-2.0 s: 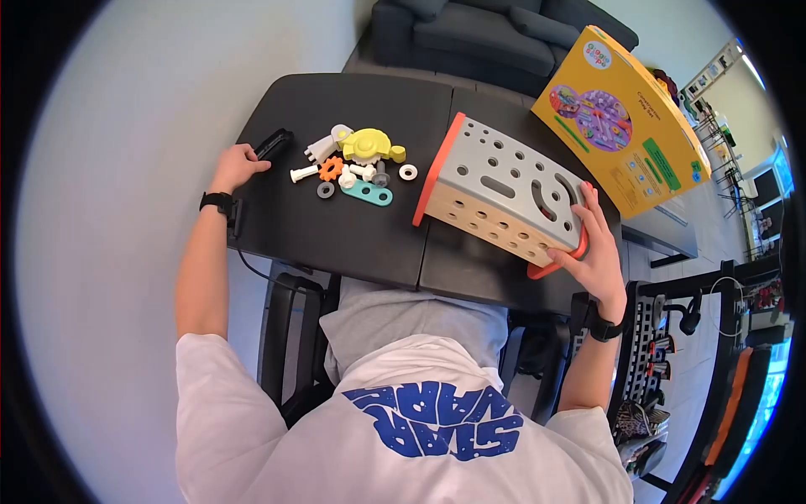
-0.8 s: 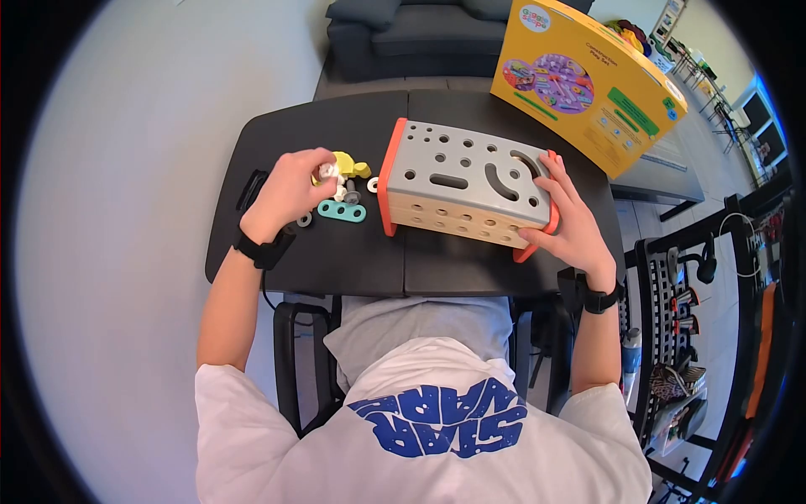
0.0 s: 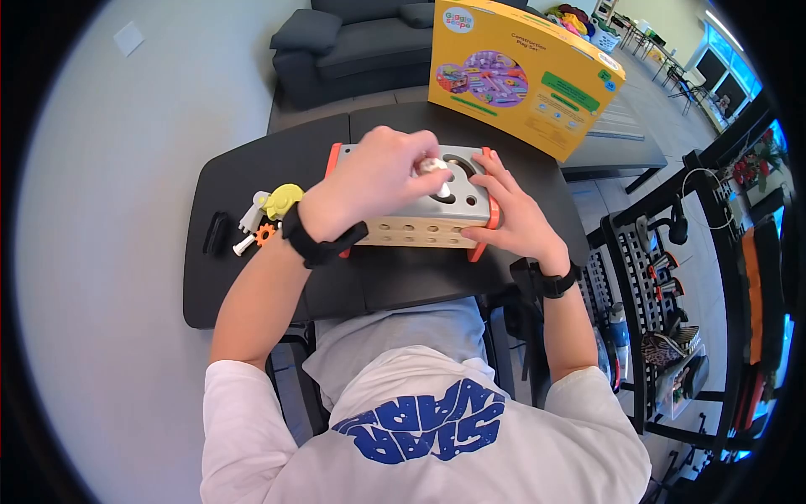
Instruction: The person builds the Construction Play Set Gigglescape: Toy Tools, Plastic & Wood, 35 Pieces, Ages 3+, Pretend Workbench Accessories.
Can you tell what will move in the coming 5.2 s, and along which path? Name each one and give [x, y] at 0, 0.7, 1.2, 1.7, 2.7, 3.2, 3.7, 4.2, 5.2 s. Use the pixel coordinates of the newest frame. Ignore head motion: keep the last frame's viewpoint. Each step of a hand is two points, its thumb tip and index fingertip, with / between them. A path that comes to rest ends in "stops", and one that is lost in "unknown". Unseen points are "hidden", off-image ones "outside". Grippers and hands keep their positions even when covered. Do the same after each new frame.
white toy bolt with wide head: [436, 174] [474, 195] [483, 187] [480, 195] hidden hidden hidden hidden [483, 201]
left hand: [445, 170]/[431, 159] [469, 193]/[491, 187] [484, 189]/[492, 176] [473, 200]/[484, 195] [476, 194]/[483, 186] [475, 193]/[478, 181] [482, 199]/[492, 186] [480, 210]/[492, 203] [468, 185]/[483, 183]

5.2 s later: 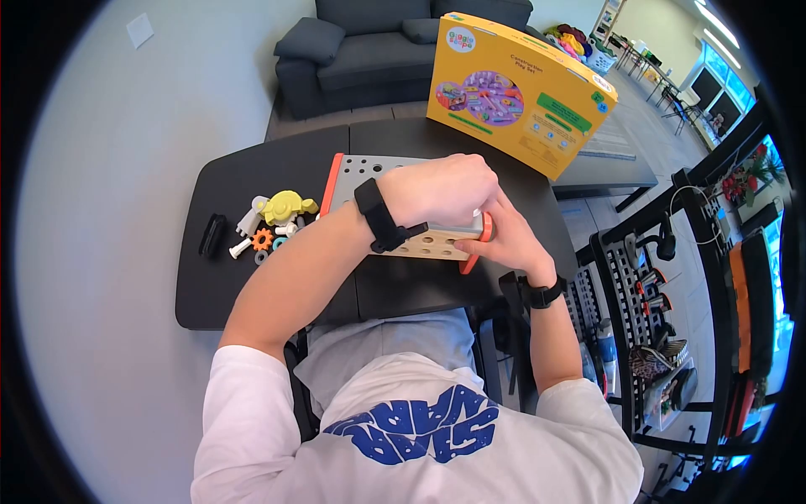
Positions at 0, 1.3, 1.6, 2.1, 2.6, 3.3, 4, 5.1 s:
left hand: [463, 199]/[478, 198] [455, 203]/[469, 205] [470, 196]/[478, 196] [475, 202]/[483, 198] [472, 219]/[482, 214] [477, 205]/[476, 199] [463, 207]/[463, 204] [448, 220]/[461, 219]

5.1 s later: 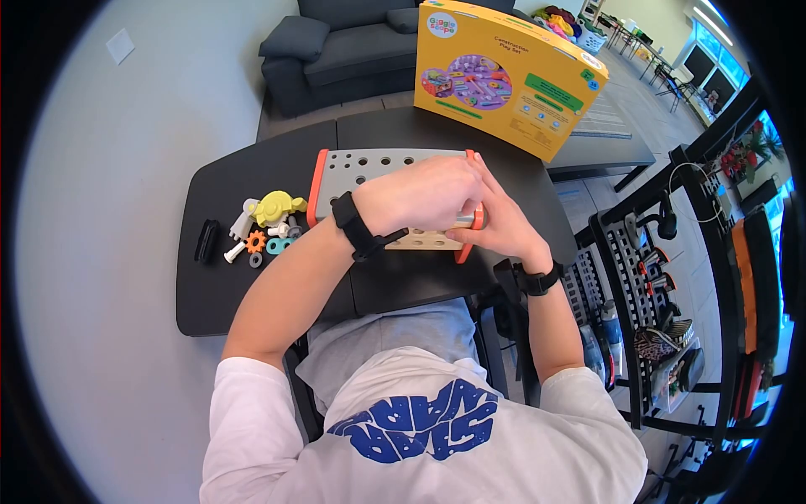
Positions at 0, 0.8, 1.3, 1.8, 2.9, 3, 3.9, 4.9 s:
gray toy bolt: [293, 227] [293, 227] [293, 227] [293, 227] [293, 227] [293, 227] [295, 230] [374, 254]
left hand: [438, 209]/[451, 208] [466, 193]/[469, 192] [455, 215]/[462, 212] [449, 215]/[457, 206] [318, 182]/[319, 170] [301, 193]/[300, 184] [285, 225]/[286, 226] [360, 263]/[361, 256]
right hand: [453, 231]/[453, 168] [452, 230]/[454, 169] [452, 231]/[453, 170] [452, 230]/[452, 169] [451, 230]/[454, 183] [453, 229]/[454, 181] [454, 219]/[457, 174] [384, 289]/[382, 255]

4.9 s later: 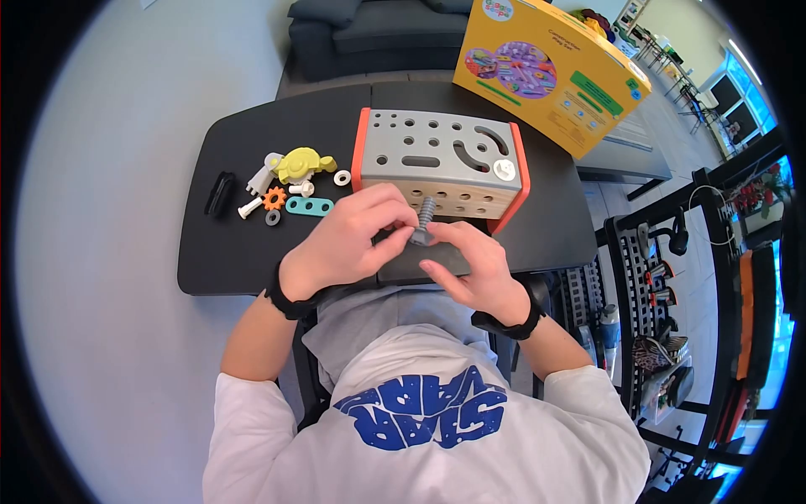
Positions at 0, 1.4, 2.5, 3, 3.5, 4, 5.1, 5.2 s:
wooden toy toolbox with orange ends: [440, 164] [442, 167] [443, 183] [457, 173] [458, 183] [450, 188] stops
white toy bolt with wide head: [504, 169] [504, 169] [509, 152] [460, 89] [441, 127] [426, 156] stops
gray toy bolt: [423, 222] [472, 204] [492, 197] [482, 122] [433, 135] [403, 171] [413, 170] [413, 170]
left hand: [406, 229]/[409, 222] [392, 196]/[382, 172] [395, 255]/[410, 213] [416, 231]/[396, 171] [405, 240]/[397, 222] [405, 263]/[391, 251] [283, 224]/[274, 215] [280, 223]/[274, 213]
right hand: [425, 260]/[431, 224] [473, 212]/[483, 213] [502, 201]/[511, 199] [530, 128]/[533, 124] [483, 85]/[488, 80] [413, 105]/[417, 97] [453, 149]/[452, 133] [454, 151]/[453, 135]

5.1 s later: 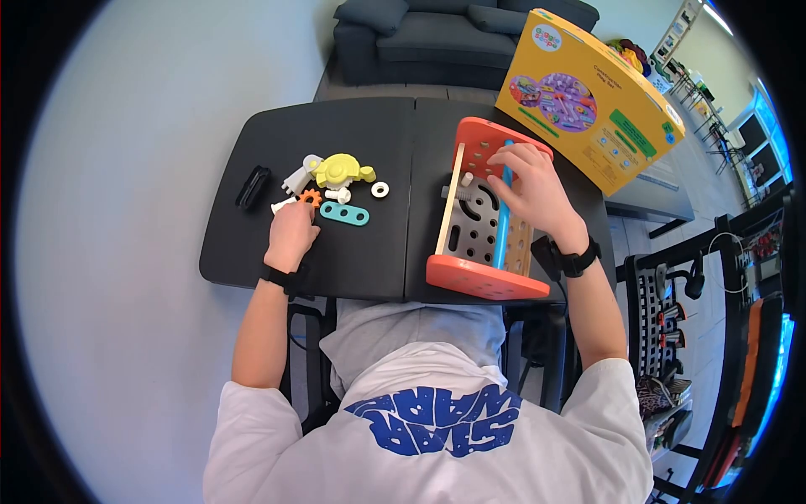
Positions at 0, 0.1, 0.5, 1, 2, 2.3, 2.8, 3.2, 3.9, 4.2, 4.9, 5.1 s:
gray toy nut: hidden hidden hidden [458, 186] [519, 166] [497, 180] [468, 199] [464, 193] stops
left hand: [316, 227]/[308, 216] [314, 225]/[309, 215] [316, 221]/[314, 213] [448, 193]/[445, 180] [466, 167]/[466, 153] [445, 169]/[444, 169] [442, 193]/[444, 186] [444, 183]/[443, 185] [442, 186]/[444, 185] stops
right hand: [495, 177]/[496, 162] [496, 179]/[496, 164] [496, 184]/[497, 168] [472, 181]/[467, 173] [526, 165]/[526, 159] [502, 186]/[503, 181] [480, 206]/[486, 197] [474, 201]/[480, 191] [471, 193]/[473, 194] [469, 199]/[467, 196] stops

